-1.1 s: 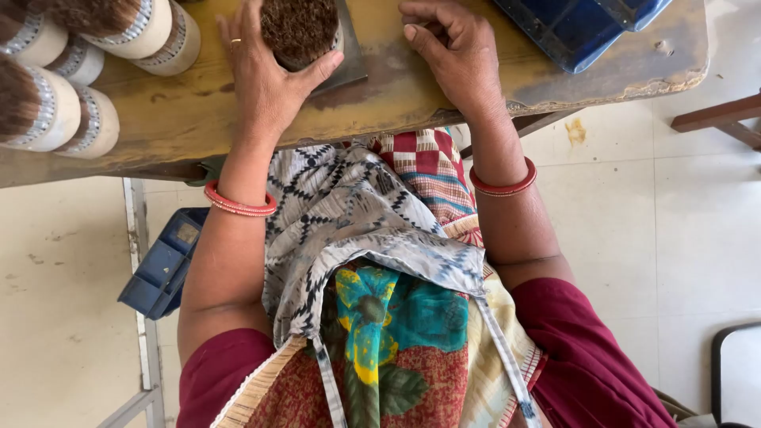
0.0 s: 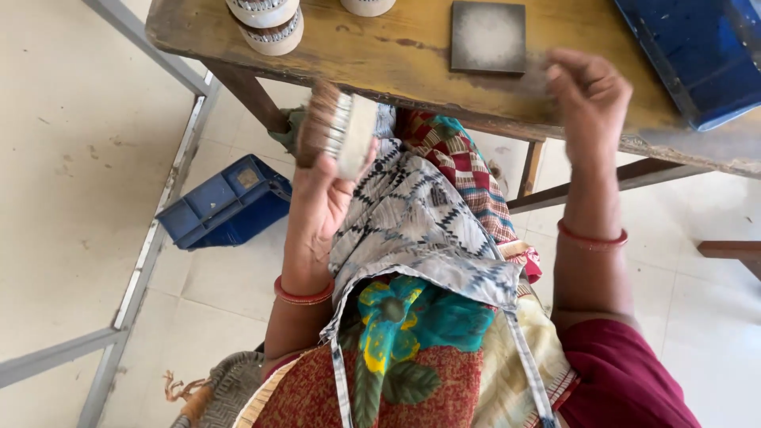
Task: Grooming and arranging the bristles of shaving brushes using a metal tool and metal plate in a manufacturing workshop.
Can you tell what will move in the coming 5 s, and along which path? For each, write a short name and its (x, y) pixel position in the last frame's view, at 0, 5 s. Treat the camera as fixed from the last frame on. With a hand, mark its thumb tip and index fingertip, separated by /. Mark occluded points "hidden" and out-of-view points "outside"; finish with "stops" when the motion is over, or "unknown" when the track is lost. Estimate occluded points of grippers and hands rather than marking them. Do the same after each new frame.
round brown-bristle brush with cream base: (338, 131) (452, 46)
left hand: (326, 160)/(334, 108) (338, 172)/(368, 157)
right hand: (554, 69)/(556, 55) (489, 5)/(458, 6)

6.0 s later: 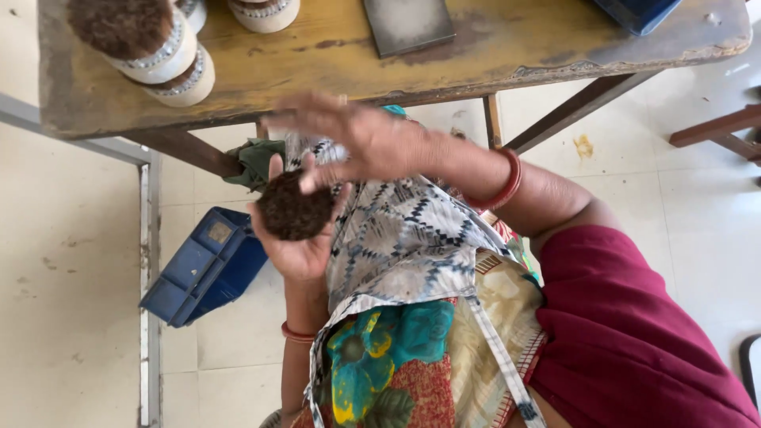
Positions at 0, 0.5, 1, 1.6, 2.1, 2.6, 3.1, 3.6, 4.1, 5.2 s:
round brown-bristle brush with cream base: (296, 206) (232, 248) (230, 237) (210, 259) (229, 269) (235, 271) (233, 269) (236, 258) stops
metal comb: hidden hidden hidden (222, 231) (228, 258) (229, 278) (244, 222) (231, 255) (236, 212) (236, 249)
left hand: (244, 210)/(274, 157) (191, 269)/(213, 221) (223, 261)/(205, 229) (219, 273)/(197, 258) (236, 287)/(222, 259) (242, 287)/(233, 268) (250, 275)/(220, 259) (248, 270)/(228, 253) (241, 277)/(226, 249) (246, 275)/(243, 252)

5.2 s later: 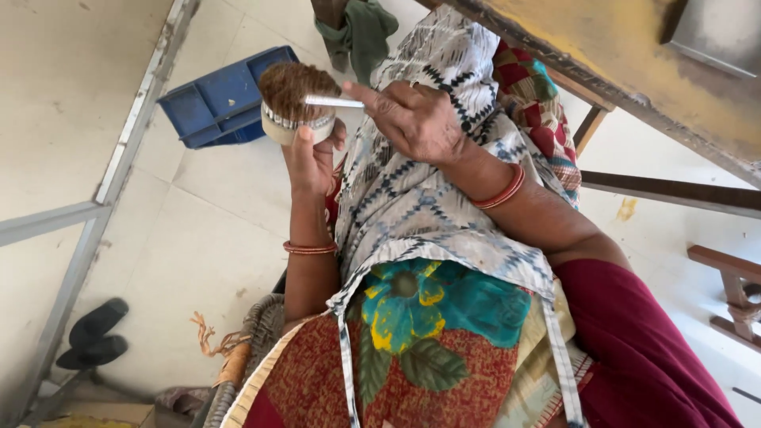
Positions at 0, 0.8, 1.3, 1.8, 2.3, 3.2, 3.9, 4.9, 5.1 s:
round brown-bristle brush with cream base: (297, 102) (305, 113) (411, 166) (306, 110) (371, 148) (370, 136) (312, 112) (385, 154) (294, 114)
metal comb: (334, 102) (328, 124) (379, 31) (327, 114) (351, 32) (341, 18) (316, 87) (356, 44) (347, 73)
left hand: (307, 133)/(308, 106) (307, 135)/(307, 102) (382, 195)/(356, 116) (312, 132)/(299, 93) (351, 177)/(324, 112) (363, 164)/(339, 109) (321, 144)/(307, 98) (355, 184)/(337, 110) (298, 136)/(309, 103)
right hand: (371, 106)/(355, 75) (367, 119)/(344, 95) (386, 65)/(376, 35) (365, 117)/(341, 93) (365, 66)/(352, 32) (362, 56)/(351, 27) (356, 92)/(342, 60) (370, 73)/(359, 38) (376, 95)/(365, 61)

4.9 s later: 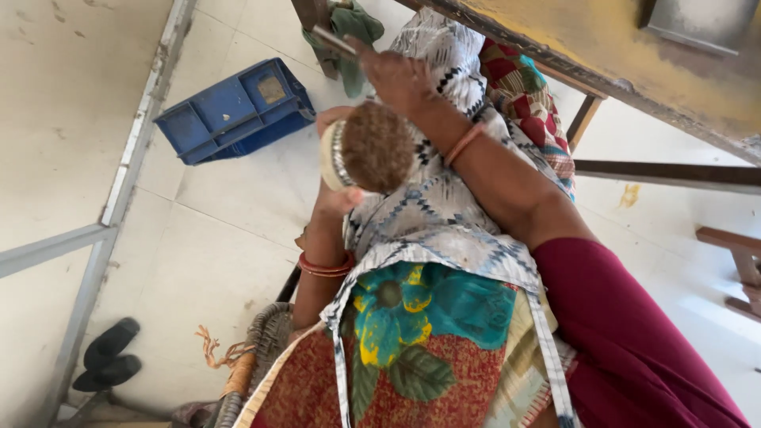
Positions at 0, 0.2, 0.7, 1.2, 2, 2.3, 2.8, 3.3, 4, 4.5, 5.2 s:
round brown-bristle brush with cream base: (367, 149) (278, 115) (290, 117) (280, 110) (289, 114) (299, 110) (286, 115) (375, 149) (301, 112) (280, 106) (347, 142)
metal comb: (335, 42) (325, 70) (304, 106) (316, 56) (300, 98) (333, 29) (305, 121) (350, 42) (312, 91) (333, 91) (332, 33)
left hand: (339, 181)/(317, 108) (281, 137)/(293, 104) (294, 137)/(267, 104) (293, 136)/(295, 101) (294, 136)/(279, 105) (286, 139)/(276, 94) (269, 132)/(282, 98) (330, 157)/(325, 111) (299, 135)/(302, 103) (295, 128)/(285, 99) (325, 177)/(311, 110)
right hand: (352, 69)/(337, 35) (357, 90)/(341, 57) (337, 117)/(314, 88) (351, 86)/(338, 51) (333, 113)/(314, 80) (355, 72)/(349, 39) (342, 123)/(315, 98) (358, 61)/(335, 36) (345, 107)/(325, 77) (360, 102)/(345, 69) (360, 70)/(351, 35)

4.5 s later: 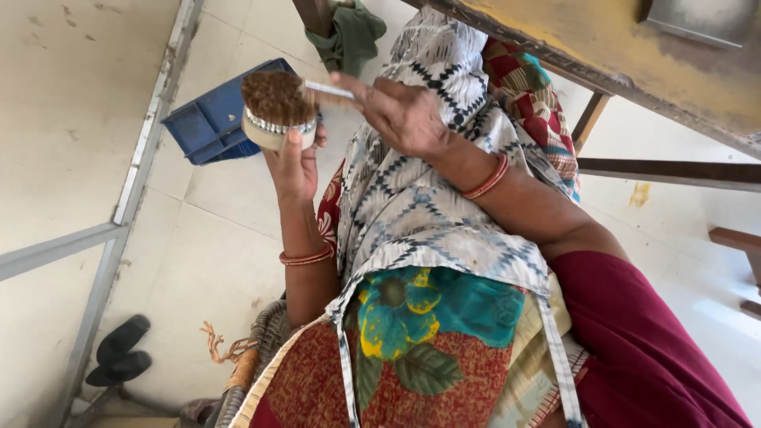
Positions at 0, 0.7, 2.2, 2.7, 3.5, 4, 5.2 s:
round brown-bristle brush with cream base: (279, 109) (343, 143) (281, 106) (354, 142) outside outside outside
metal comb: (329, 92) (328, 34) (287, 114) (334, 55) hidden hidden (346, 39)
left hand: (294, 131)/(285, 103) (324, 178)/(308, 113) (275, 130)/(294, 111) (350, 174)/(325, 104) (705, 8)/outside (657, 33)/outside (285, 128)/(280, 127)
right hand: (357, 102)/(339, 70) (358, 69)/(347, 34) (328, 116)/(292, 94) (351, 70)/(319, 46) (372, 87)/(373, 64) (350, 87)/(348, 74) (372, 62)/(361, 82)

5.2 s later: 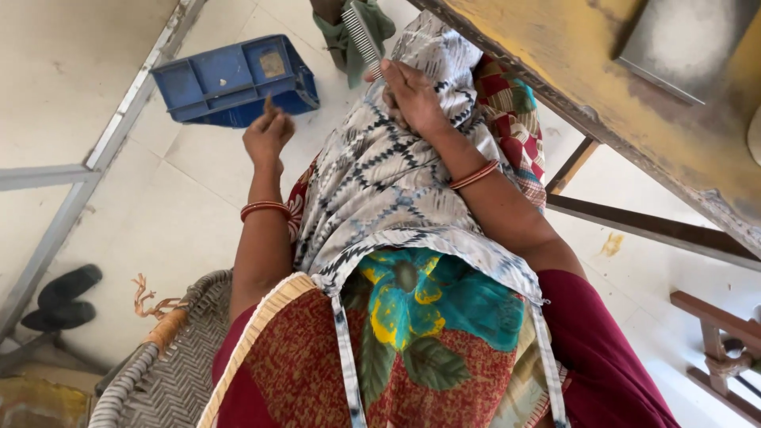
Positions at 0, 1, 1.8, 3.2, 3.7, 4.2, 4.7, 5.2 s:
round brown-bristle brush with cream base: hidden hidden hidden (313, 71) (309, 94) (317, 99) (322, 100) (379, 120)
metal comb: (361, 38) (386, 67) (395, 80) (376, 32) (339, 87) (332, 96) (332, 101) (388, 17)
blue plastic bin: (234, 82) (212, 131) (132, 192) (132, 133) stops
left hand: (284, 114)/(279, 112) (181, 142)/(186, 140) (134, 178)/(141, 177) (330, 95)/(285, 43) (309, 106)/(305, 81) (316, 113)/(302, 83) (314, 113)/(323, 87) (362, 146)/(341, 87)
right hand: (384, 65)/(369, 83) (400, 86)/(394, 104) (409, 94)/(403, 113) (392, 70)/(390, 43) (379, 107)/(358, 74) (379, 107)/(351, 78) (372, 112)/(348, 85) (397, 61)/(390, 32)

